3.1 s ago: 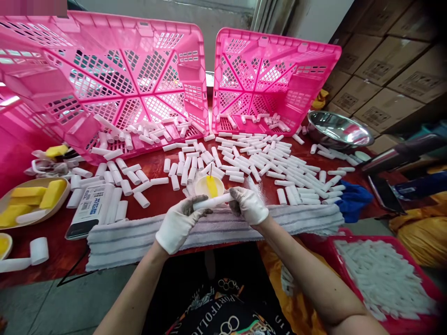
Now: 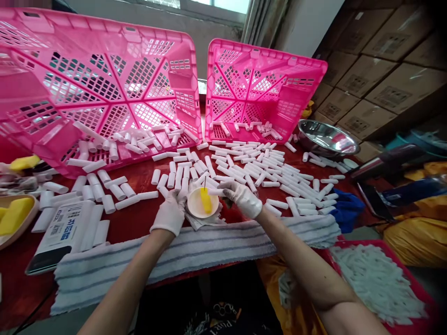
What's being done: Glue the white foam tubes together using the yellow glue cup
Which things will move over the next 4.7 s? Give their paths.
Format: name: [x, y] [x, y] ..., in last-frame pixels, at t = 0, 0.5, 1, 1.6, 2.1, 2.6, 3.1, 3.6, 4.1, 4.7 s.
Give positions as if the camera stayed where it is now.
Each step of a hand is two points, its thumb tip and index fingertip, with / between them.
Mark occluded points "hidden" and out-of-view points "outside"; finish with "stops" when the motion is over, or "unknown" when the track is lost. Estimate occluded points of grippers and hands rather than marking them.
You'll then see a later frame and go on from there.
white foam tube: [166, 194] [161, 193] [173, 203] [176, 215] [191, 223] [223, 245] [260, 252] hidden hidden hidden
white foam tube: [217, 192] [208, 195] [208, 204] [207, 210] [212, 217] [236, 241] [276, 247] hidden hidden hidden
white foam tube: [147, 195] [147, 195] [147, 195] [147, 195] [147, 195] [147, 195] [147, 195] [159, 198] [171, 201] [182, 200]
white foam tube: hidden hidden hidden hidden hidden hidden hidden hidden [259, 182] [209, 197]
left hand: [185, 195]/[179, 191] [187, 200]/[184, 193] [181, 204]/[174, 197] [187, 214]/[182, 207] [201, 223]/[198, 215] [222, 230]/[226, 237] [226, 225]/[226, 220] [175, 197]/[164, 186] [181, 202]/[172, 197] [186, 202]/[182, 195]
right hand: [222, 189]/[218, 189] [215, 197]/[213, 194] [215, 204]/[211, 201] [213, 212]/[212, 205] [220, 209]/[218, 211] [245, 218]/[242, 237] [274, 230]/[281, 249] unknown

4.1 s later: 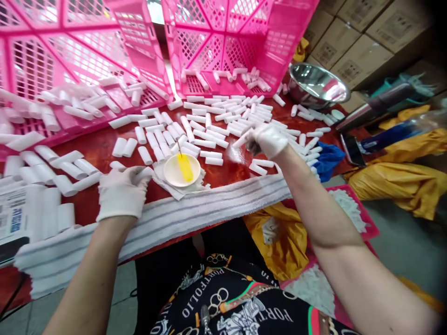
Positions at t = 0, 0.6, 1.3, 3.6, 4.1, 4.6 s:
white foam tube: [143, 174] [156, 171] [156, 171] hidden hidden hidden
white foam tube: [242, 140] [186, 164] [187, 173] hidden hidden hidden
white foam tube: [145, 155] [145, 155] [145, 155] [124, 173] [155, 175] [158, 170]
white foam tube: hidden hidden hidden [241, 133] [192, 164] [185, 164]
left hand: [153, 173]/[142, 169] [160, 173]/[156, 166] [161, 173]/[158, 168] [131, 172]/[125, 163] [161, 177]/[159, 166] [161, 175]/[158, 166]
right hand: [242, 133]/[238, 139] [193, 165]/[189, 157] [192, 175]/[190, 166] [243, 137]/[245, 137] [199, 168]/[192, 160] [191, 161]/[193, 166]

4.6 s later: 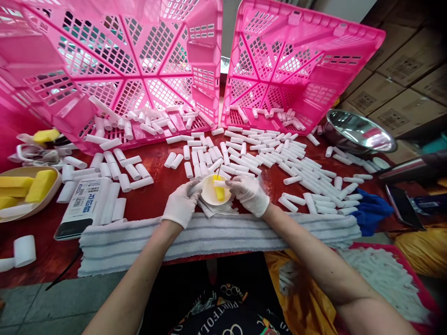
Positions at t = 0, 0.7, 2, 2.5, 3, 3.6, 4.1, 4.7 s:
white foam tube: [198, 185] [196, 189] [232, 237] hidden hidden hidden hidden hidden
white foam tube: [221, 184] [223, 194] [245, 235] hidden hidden hidden hidden hidden
white foam tube: [142, 183] [142, 183] [142, 183] [146, 182] [178, 188] [194, 191] stops
left hand: [200, 191]/[198, 181] [201, 191]/[200, 181] [235, 219]/[240, 223] [151, 187]/[145, 179] [185, 187]/[182, 179] [198, 193]/[196, 185] stops
right hand: [228, 184]/[227, 188] [227, 197]/[224, 192] [257, 216]/[252, 228] unknown

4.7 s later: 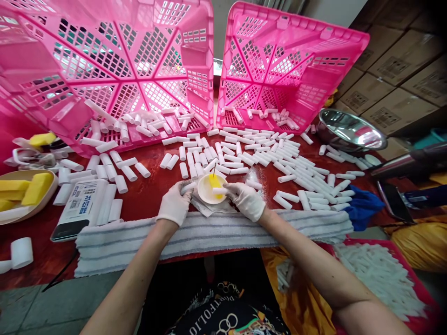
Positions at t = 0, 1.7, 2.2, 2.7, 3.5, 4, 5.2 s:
white foam tube: [189, 188] [244, 237] hidden hidden hidden hidden hidden
white foam tube: [221, 191] [253, 233] hidden hidden hidden hidden hidden
white foam tube: hidden hidden hidden [173, 173] [184, 188] [192, 192] [225, 226]
white foam tube: hidden hidden hidden [282, 173] [221, 187] [222, 191] [237, 225]
left hand: [191, 189]/[190, 182] [242, 217]/[245, 226] [176, 153]/[165, 146] [179, 173]/[176, 165] [194, 190]/[186, 181] [200, 194]/[194, 186] [225, 206]/[226, 220]
right hand: [226, 193]/[223, 185] [264, 214]/[259, 228] unknown

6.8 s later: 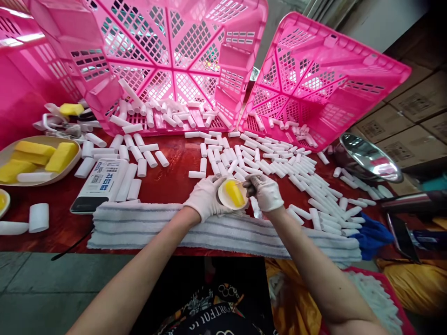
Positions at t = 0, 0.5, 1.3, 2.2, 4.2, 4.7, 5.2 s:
thin metal stick: [242, 184] [257, 184] [248, 191] [244, 182] [246, 177] stops
white foam tube: hidden hidden hidden hidden [192, 179] [199, 183] [207, 191]
left hand: [233, 210]/[228, 177] [234, 210]/[228, 177] [233, 210]/[228, 177] [235, 209]/[229, 177] [202, 180]/[199, 177] [208, 185]/[202, 178] [222, 199]/[220, 191]
right hand: [253, 174]/[251, 177] [272, 173]/[269, 177] [257, 189]/[255, 189] [244, 174]/[245, 175] [291, 196]/[297, 198] [286, 192]/[279, 186] [309, 179]/[294, 179]

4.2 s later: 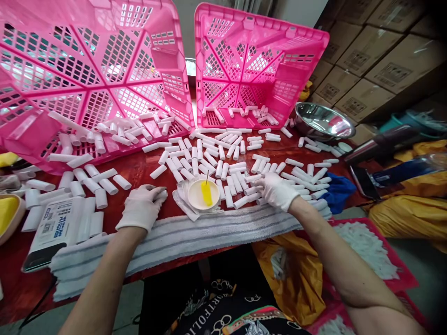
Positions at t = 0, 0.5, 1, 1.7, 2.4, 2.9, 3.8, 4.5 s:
white foam tube: [160, 195] [165, 197] [173, 203] [163, 196] stops
white foam tube: [254, 179] [246, 180] [242, 175] [295, 184] [248, 194] [227, 184] [210, 195] [215, 206]
white foam tube: hidden hidden hidden hidden [199, 181] [189, 191] [173, 206] [193, 213]
left hand: [167, 193]/[165, 190] [170, 197]/[164, 191] [187, 206]/[184, 199] [253, 191]/[251, 189] [210, 190]/[210, 178] unknown
right hand: [255, 182]/[260, 182] [242, 181]/[240, 176] [257, 164]/[248, 166] [295, 183]/[288, 177] [262, 192]/[247, 192] [235, 181]/[228, 180] [216, 196]/[214, 190] [224, 196]/[221, 197]

